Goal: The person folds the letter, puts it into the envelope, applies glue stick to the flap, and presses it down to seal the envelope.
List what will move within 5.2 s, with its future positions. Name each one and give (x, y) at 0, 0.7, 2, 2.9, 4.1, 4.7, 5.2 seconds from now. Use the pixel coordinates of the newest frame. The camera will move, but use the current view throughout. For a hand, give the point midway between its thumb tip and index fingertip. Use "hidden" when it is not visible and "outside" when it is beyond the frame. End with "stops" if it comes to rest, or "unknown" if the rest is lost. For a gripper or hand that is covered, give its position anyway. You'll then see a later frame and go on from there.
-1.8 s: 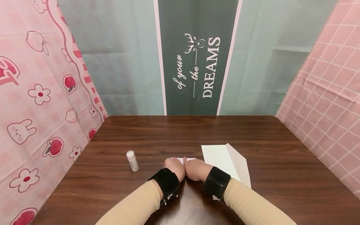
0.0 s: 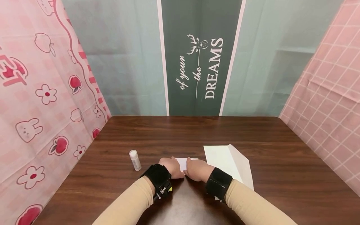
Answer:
white envelope: (228, 166) (228, 166) (228, 166) (228, 166) (228, 166) (230, 170) (231, 173)
right hand: (189, 167) (191, 170) (192, 174) (196, 163) (218, 154) unknown

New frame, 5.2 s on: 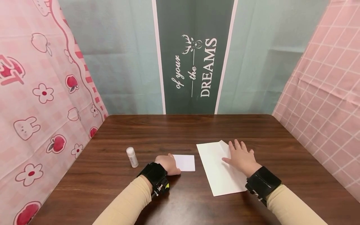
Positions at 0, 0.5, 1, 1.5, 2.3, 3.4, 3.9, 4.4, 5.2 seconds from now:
folded white letter: (182, 163) (182, 163) (182, 163) (182, 163) (182, 163) (182, 163) (178, 163) (174, 163) hidden
white envelope: (223, 166) (223, 167) (223, 167) (224, 168) (223, 168) (214, 163) (205, 165) (197, 166) (187, 166)
left hand: (178, 165) (178, 165) (178, 166) (178, 165) (177, 166) (177, 166) (174, 164) (173, 167) (193, 181)
right hand: (231, 153) (239, 157) (242, 161) (244, 166) (241, 171) (229, 164) (220, 164) (212, 164) (201, 164)

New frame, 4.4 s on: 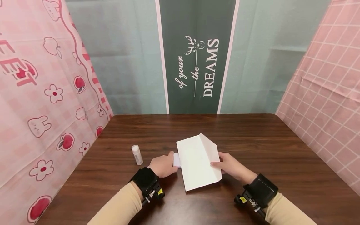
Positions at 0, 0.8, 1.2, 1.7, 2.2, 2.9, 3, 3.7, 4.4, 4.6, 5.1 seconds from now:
folded white letter: (177, 161) hidden hidden hidden hidden hidden hidden hidden (182, 158) (187, 158) (200, 159)
white envelope: (199, 162) (189, 161) (184, 165) (178, 166) (178, 166) (177, 166) (177, 166) (170, 162) (163, 157) (166, 158) (175, 163)
left hand: (177, 164) (196, 178) (195, 182) (192, 184) (192, 185) (191, 187) (192, 188) (186, 181) (176, 169) (180, 176) (189, 187)
right hand: (214, 162) (204, 162) (199, 165) (196, 168) (195, 168) (191, 173) (190, 173) (186, 175) (181, 181) (189, 180) (207, 180)

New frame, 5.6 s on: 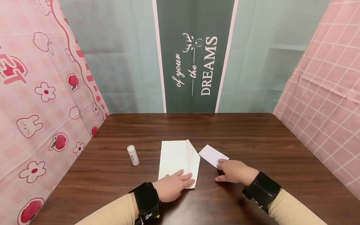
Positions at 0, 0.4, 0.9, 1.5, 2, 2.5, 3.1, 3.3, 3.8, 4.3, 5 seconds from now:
folded white letter: (214, 157) (217, 148) (217, 148) (217, 148) (217, 148) (217, 148) (217, 148) (217, 148) (216, 154) (215, 146) (201, 153)
right hand: (221, 178) (207, 173) (199, 175) (194, 169) (193, 167) (194, 167) (195, 165) (198, 156) (227, 157) (224, 150) (207, 154)

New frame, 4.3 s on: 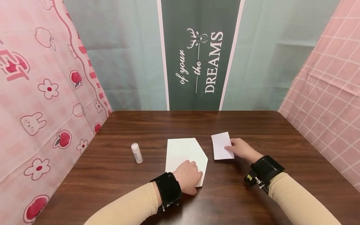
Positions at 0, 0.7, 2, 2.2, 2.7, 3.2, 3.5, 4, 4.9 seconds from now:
folded white letter: (223, 146) (209, 154) (203, 155) (202, 155) (204, 156) (208, 158) (212, 159) (213, 159) (208, 162)
white envelope: (186, 161) (187, 161) (187, 161) (187, 162) (188, 163) (191, 163) (194, 164) (198, 164) (197, 165)
left hand: (199, 186) (201, 185) (200, 186) (200, 190) (177, 170) (176, 169) (180, 170) stops
right hand: (229, 149) (211, 153) (205, 157) (204, 158) (204, 161) (207, 162) (209, 159) (214, 157) (212, 161)

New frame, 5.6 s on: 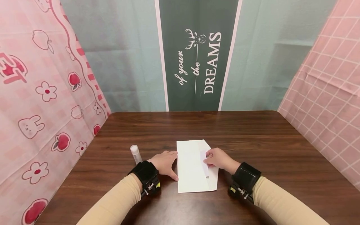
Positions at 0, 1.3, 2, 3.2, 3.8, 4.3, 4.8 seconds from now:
right hand: (209, 163) (205, 163) (202, 160) (200, 158) (197, 159) (195, 159) (198, 155)

